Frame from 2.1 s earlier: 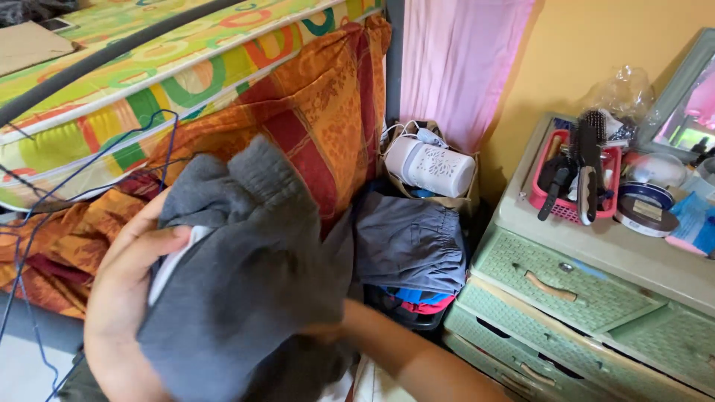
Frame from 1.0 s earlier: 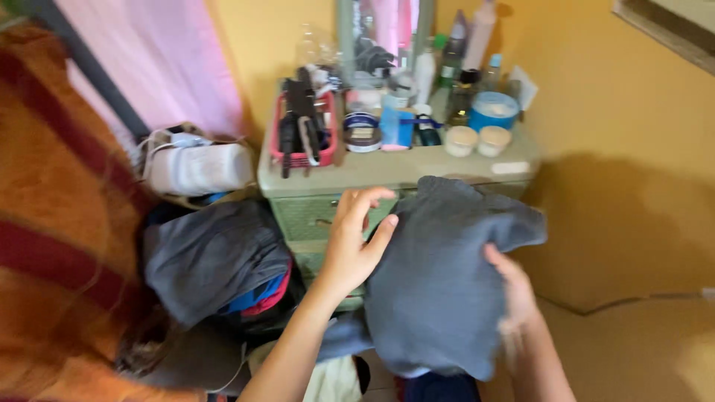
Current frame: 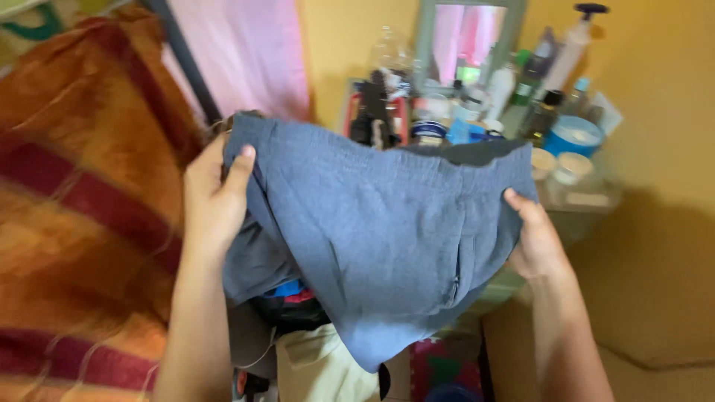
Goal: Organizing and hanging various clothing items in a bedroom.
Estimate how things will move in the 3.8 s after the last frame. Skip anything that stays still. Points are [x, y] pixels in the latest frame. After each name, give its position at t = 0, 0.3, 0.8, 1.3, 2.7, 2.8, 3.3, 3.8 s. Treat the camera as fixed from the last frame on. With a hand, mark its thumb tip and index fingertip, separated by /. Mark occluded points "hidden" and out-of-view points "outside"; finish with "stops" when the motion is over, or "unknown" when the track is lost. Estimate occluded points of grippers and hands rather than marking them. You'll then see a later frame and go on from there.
dark gray Adidas sweatpants: [380, 229] [344, 233] [328, 264] [277, 273] [242, 254] [249, 257] [215, 268] [266, 210]
left hand: [250, 150]/[255, 143] [221, 212]/[248, 185] [300, 269]/[314, 240] [143, 229]/[144, 211] [20, 209]/[19, 177] [75, 205]/[61, 183] [255, 191]/[175, 129] [199, 107]/[179, 117]
right hand: [507, 194]/[493, 177] [431, 175]/[420, 156] [373, 164]/[342, 165] [379, 201]/[378, 177] [361, 114]/[375, 88] [348, 114]/[361, 98] [256, 159]/[240, 152] [268, 265]/[295, 218]

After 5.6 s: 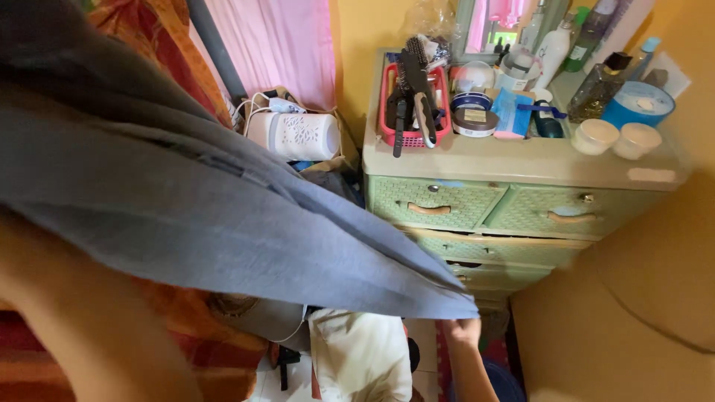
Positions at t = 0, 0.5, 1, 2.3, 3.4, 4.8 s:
dark gray Adidas sweatpants: [212, 212] [208, 294] [196, 212] [199, 225] [272, 256] [314, 219]
folded blue-gray shorts: [330, 184] [330, 184] [330, 184] [330, 184] [330, 184] [343, 267]
right hand: [450, 296]/[446, 286] [458, 279]/[442, 272] [393, 127]/[410, 88] [270, 280]/[255, 253] [295, 262]/[321, 247] [351, 285]/[348, 287]

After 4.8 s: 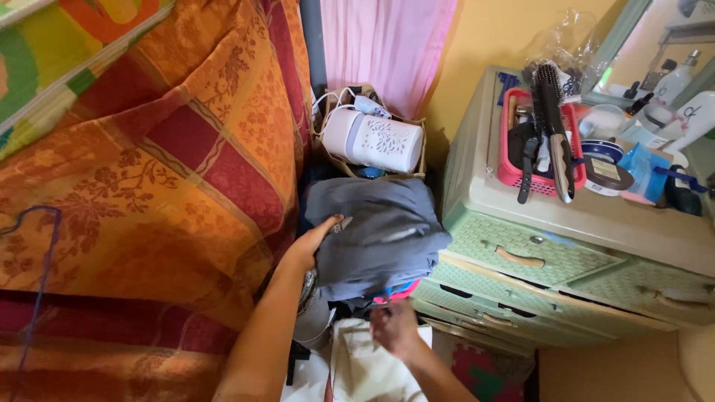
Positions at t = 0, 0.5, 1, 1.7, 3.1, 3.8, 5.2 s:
dark gray Adidas sweatpants: [374, 232] [339, 314] outside outside outside outside outside
left hand: [341, 216]/[348, 233] [282, 319]/[299, 325] outside unknown
right hand: [393, 308]/[391, 310] [391, 302]/[364, 294] outside outside outside outside unknown

